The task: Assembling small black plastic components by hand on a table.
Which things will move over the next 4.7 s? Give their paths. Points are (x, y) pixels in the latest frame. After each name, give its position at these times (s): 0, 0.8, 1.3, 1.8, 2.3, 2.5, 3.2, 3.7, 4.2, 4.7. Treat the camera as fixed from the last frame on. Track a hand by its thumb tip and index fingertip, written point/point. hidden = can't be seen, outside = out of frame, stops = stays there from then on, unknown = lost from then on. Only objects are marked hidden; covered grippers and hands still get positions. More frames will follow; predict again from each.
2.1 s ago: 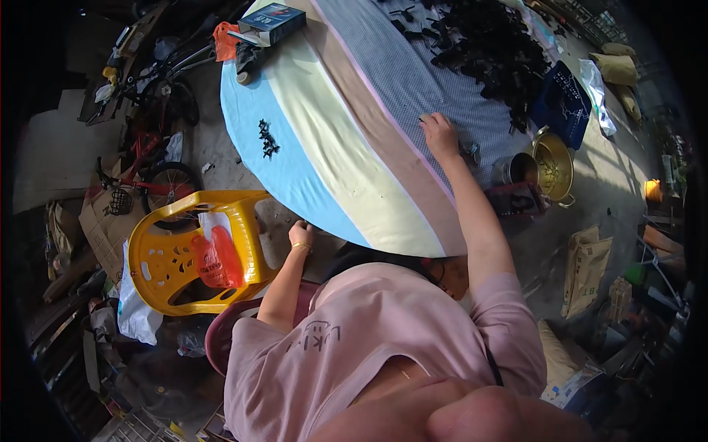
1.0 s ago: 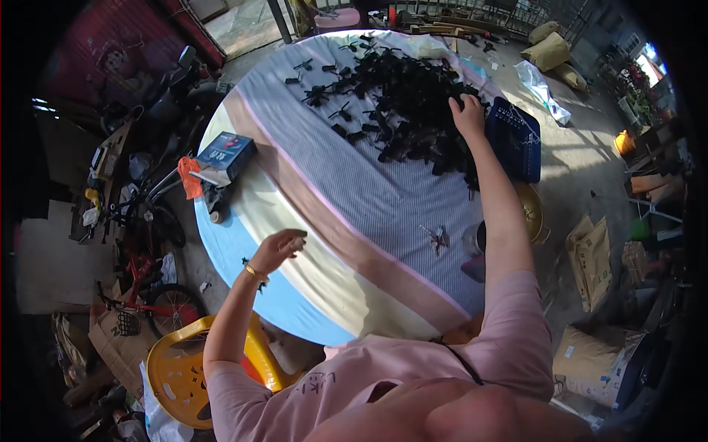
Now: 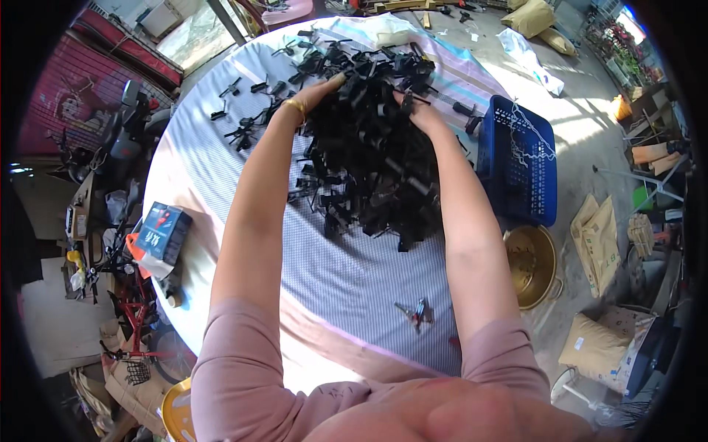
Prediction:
pile of black plastic parts: (367, 149) (332, 274) (348, 285) stops
small metal trimming knife: (410, 314) hidden hidden (408, 364) (349, 427) (344, 435) (348, 430) (351, 426) (374, 441) (359, 430)
small black plastic part: hidden hidden hidden (284, 327) (337, 406) (333, 425) (331, 429) (337, 424) (362, 432) (346, 423)
left hand: (344, 78)/(340, 83) (288, 307)/(276, 294) (304, 348)/(299, 344) (293, 329)/(275, 311) (335, 412)/(334, 395) (334, 435)/(332, 419) (337, 436)/(332, 426) (341, 430)/(336, 421) (357, 435)/(359, 413) (359, 432)/(350, 416)
right hand: (397, 101)/(391, 95) (351, 280)/(343, 243) (409, 296)/(413, 290) (410, 363)/(407, 359) (339, 424)/(344, 421) (334, 430)/(343, 429) (344, 440)/(343, 438) (350, 426)/(349, 425) (362, 438)/(369, 435) (362, 428)/(358, 424)

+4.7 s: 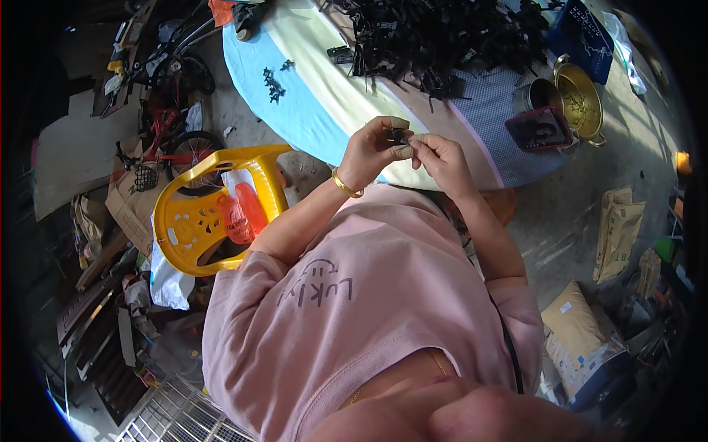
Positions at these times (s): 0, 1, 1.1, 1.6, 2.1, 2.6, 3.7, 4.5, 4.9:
small metal trimming knife: (412, 139) hidden hidden (415, 138) (410, 129) (404, 117) hidden hidden (406, 126)
small black plastic part: (396, 136) (378, 138) stops
small black plastic part: hidden (427, 98) (420, 102) (391, 108) (391, 119) (386, 105) (388, 123) (377, 121) hidden
small black plastic part: hidden hidden hidden hidden hidden hidden hidden (428, 89) (393, 99)
left hand: (407, 148)/(404, 126) (396, 123)/(396, 102) (397, 119)/(406, 106) (389, 121)/(402, 98) (396, 131)/(391, 116) (385, 115)/(389, 101) (394, 135)/(394, 117) (392, 125)/(391, 106) (387, 106)/(400, 87)
right hand: (413, 144)/(406, 145) (428, 120)/(433, 120) (422, 125)/(426, 124) (404, 146)/(408, 141) (403, 128)/(400, 137) (401, 131)/(401, 128) (401, 132)/(395, 136) (432, 98)/(435, 100) (398, 126)/(401, 123)

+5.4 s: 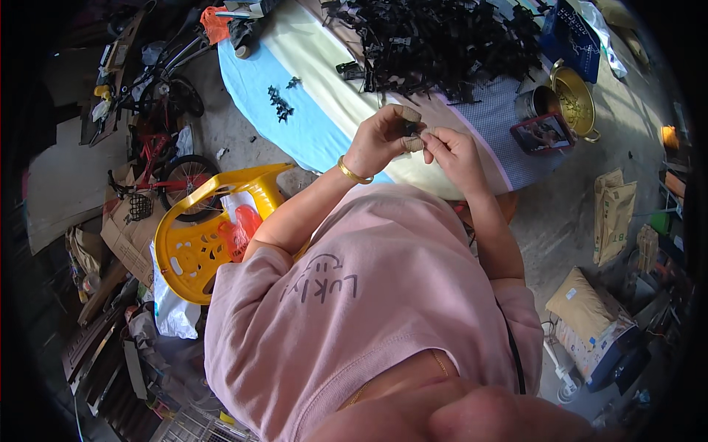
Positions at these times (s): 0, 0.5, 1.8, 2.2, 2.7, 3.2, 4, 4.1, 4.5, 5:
small metal trimming knife: (427, 138) (429, 135) (424, 146) (422, 148) hidden hidden (438, 139) (437, 136) (445, 126) (423, 133)
small black plastic part: (410, 128) (401, 135) (416, 136) (409, 140) (407, 141) (393, 148) hidden hidden hidden hidden
small black plastic part: hidden hidden hidden hidden hidden (462, 98) (423, 129) (419, 132) (419, 134) (415, 129)
left hand: (419, 140)/(415, 121) (415, 149)/(412, 118) (413, 149)/(412, 142) (416, 152)/(414, 135) (416, 149)/(412, 136) (399, 156)/(400, 138) (428, 156)/(430, 112) (424, 157)/(428, 113) (425, 155)/(427, 118) (419, 141)/(417, 122)
right hand: (425, 134)/(422, 148) (423, 140)/(419, 147) (433, 146)/(429, 148) (427, 148)/(422, 152) (422, 145)/(421, 155) (464, 110)/(462, 104) (428, 144)/(429, 145) (427, 147)/(427, 147) (424, 133)/(431, 128) (427, 136)/(424, 145)

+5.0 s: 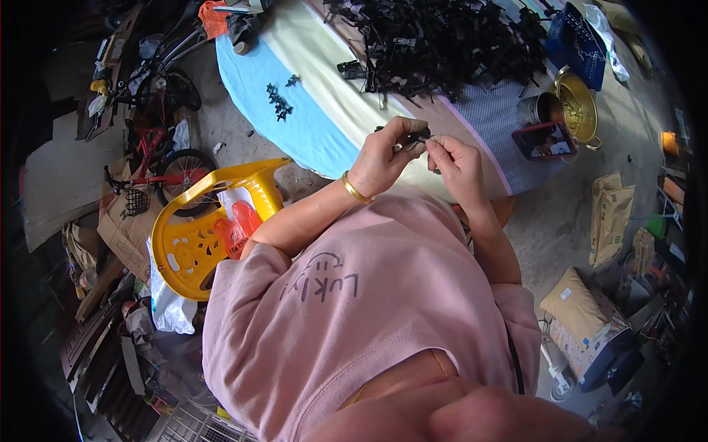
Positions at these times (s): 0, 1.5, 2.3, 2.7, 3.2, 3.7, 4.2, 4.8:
small metal trimming knife: (426, 139) hidden hidden hidden (447, 140) (422, 140) (430, 138) (429, 144)
small black plastic part: (418, 135) (408, 143) (391, 134) hidden hidden hidden hidden hidden
small black plastic part: hidden hidden (456, 96) (450, 109) (414, 133) (410, 138) (404, 139) (424, 171)
left hand: (421, 147)/(421, 127) (418, 158)/(420, 134) (396, 146)/(394, 127) (411, 139)/(410, 120) (416, 147)/(420, 129) (418, 152)/(414, 133) (418, 156)/(412, 117) (416, 186)/(421, 166)
right hand: (430, 143)/(426, 151) (426, 152)/(420, 154) (444, 109)/(453, 104) (459, 118)/(460, 104) (445, 149)/(444, 136) (424, 147)/(419, 150) (422, 145)/(421, 140) (432, 171)/(430, 162)

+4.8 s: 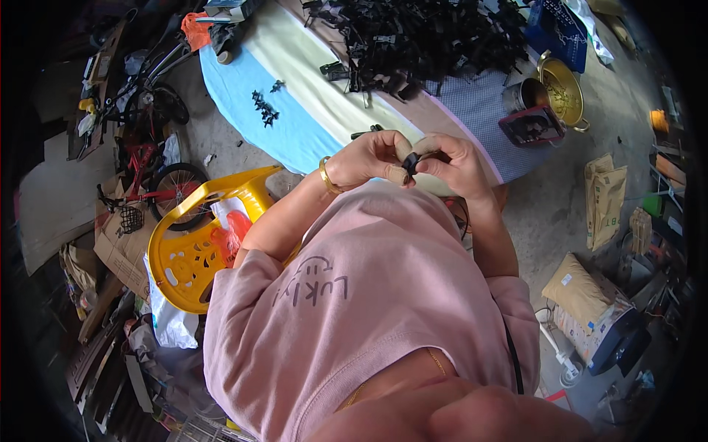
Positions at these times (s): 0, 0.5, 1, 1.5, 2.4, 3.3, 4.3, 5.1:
small metal trimming knife: (414, 137) (413, 142) (417, 143) (424, 106) hidden (410, 136) (413, 147) (425, 147)
small black plastic part: (410, 164) (401, 134) (401, 140) (373, 131) hidden hidden hidden hidden
small black plastic part: hidden hidden hidden (407, 92) (414, 119) (399, 132) (400, 149) (408, 161)
left hand: (404, 179)/(407, 159) (406, 149)/(401, 133) (407, 150)/(406, 136) (377, 136)/(374, 121) (402, 171)/(416, 105) (402, 148)/(405, 121) (406, 165)/(404, 142) (408, 172)/(410, 125)
right hand: (418, 163)/(415, 154) (423, 143)/(416, 140) (416, 150)/(413, 153) (419, 112)/(422, 108) (404, 145)/(407, 156) (414, 143)/(406, 142) (418, 159)/(410, 161) (415, 152)/(417, 145)

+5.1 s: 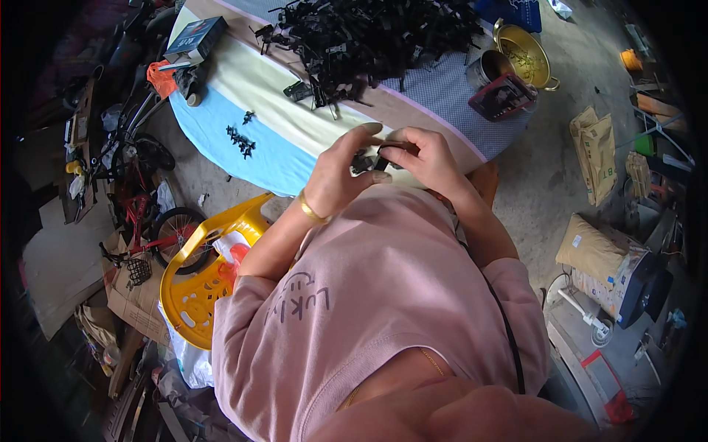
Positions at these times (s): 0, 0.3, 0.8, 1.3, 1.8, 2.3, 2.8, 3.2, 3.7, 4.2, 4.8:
small metal trimming knife: (396, 145) (395, 148) (383, 144) (377, 145) (383, 139) (389, 133) (395, 127) (379, 134) (382, 136) (386, 138) (395, 144)
small black plastic part: (381, 162) (381, 168) (371, 140) (362, 147) (354, 143) hidden hidden hidden hidden hidden hidden
small black plastic part: hidden hidden hidden hidden (399, 77) (377, 111) (375, 129) (371, 130) (371, 142) (363, 118) (374, 144)
left hand: (384, 173)/(375, 127) (372, 181)/(379, 162) (375, 153)/(372, 133) (372, 155)/(368, 140) (357, 147)/(351, 124) (380, 146)/(366, 101) (380, 147)/(377, 115) (378, 142)/(371, 123) (378, 148)/(373, 134) (365, 129)/(361, 114) (370, 147)/(377, 127)
right hand: (387, 152)/(388, 145) (386, 158)/(384, 149) (393, 144)/(387, 145) (382, 148)/(381, 159) (393, 83)/(405, 79) (388, 127)/(386, 124) (393, 132)/(389, 134) (386, 133)/(382, 142) (385, 145)/(380, 156) (380, 154)/(383, 139) (382, 155)/(386, 147)

